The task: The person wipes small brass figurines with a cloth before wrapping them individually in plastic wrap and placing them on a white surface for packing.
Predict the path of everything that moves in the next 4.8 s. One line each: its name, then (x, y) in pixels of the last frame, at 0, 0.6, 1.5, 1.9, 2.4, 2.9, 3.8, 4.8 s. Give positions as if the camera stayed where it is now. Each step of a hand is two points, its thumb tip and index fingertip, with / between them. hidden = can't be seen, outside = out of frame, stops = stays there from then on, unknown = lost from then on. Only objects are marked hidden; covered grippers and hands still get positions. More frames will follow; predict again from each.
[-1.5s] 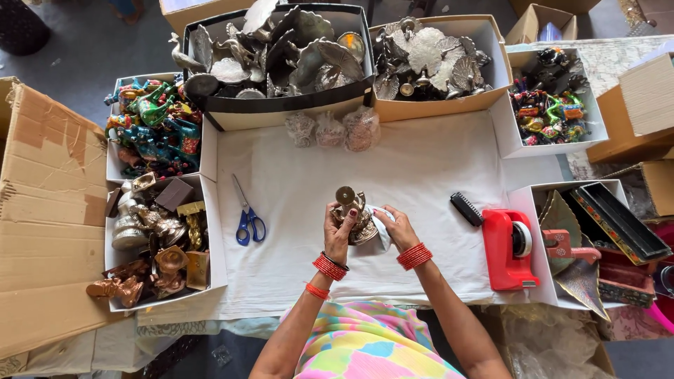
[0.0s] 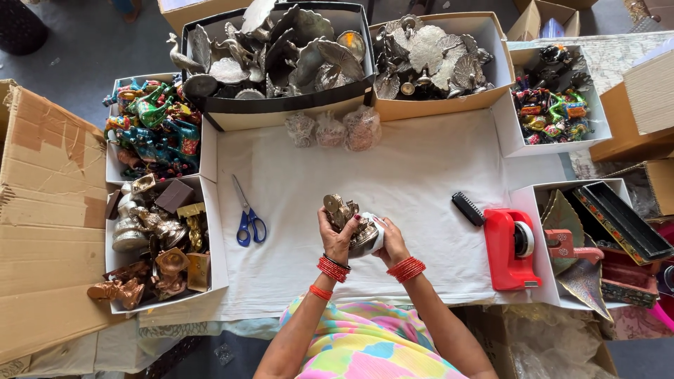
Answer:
small brass figurine: (349, 223) (347, 225) (344, 220) (351, 203) (347, 205) (352, 211) (348, 203) (349, 191)
pale blue-grey wiping cloth: (375, 232) (386, 226) (365, 223) (377, 250) (373, 231) (375, 215) (361, 239) (392, 181)
left hand: (356, 217)/(337, 203) (333, 211)/(342, 210) (346, 212)/(336, 214) (352, 198)/(338, 188) (344, 199)/(331, 192) (350, 206)/(339, 203) (349, 199)/(335, 191) (353, 180)/(340, 182)
right hand: (377, 218)/(372, 221) (417, 220)/(393, 209) (369, 247)/(356, 239) (387, 231)/(371, 226) (367, 240)/(380, 220) (370, 234)/(376, 222) (369, 250)/(357, 218) (371, 205)/(356, 201)

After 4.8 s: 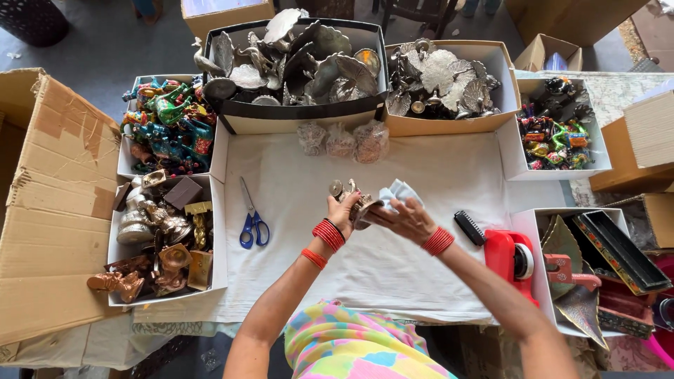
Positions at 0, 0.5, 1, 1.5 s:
small brass figurine: (354, 202) (358, 195) (363, 207) (361, 218)
pale blue-grey wiping cloth: (398, 196) (370, 240) (393, 194) (381, 197)
left hand: (358, 192)/(345, 193) (359, 190)/(348, 179) (352, 191)/(367, 190) (355, 205)/(361, 205)
right hand: (375, 218)/(362, 212) (377, 255)/(369, 212) (398, 218)/(416, 194) (385, 212)/(388, 194)

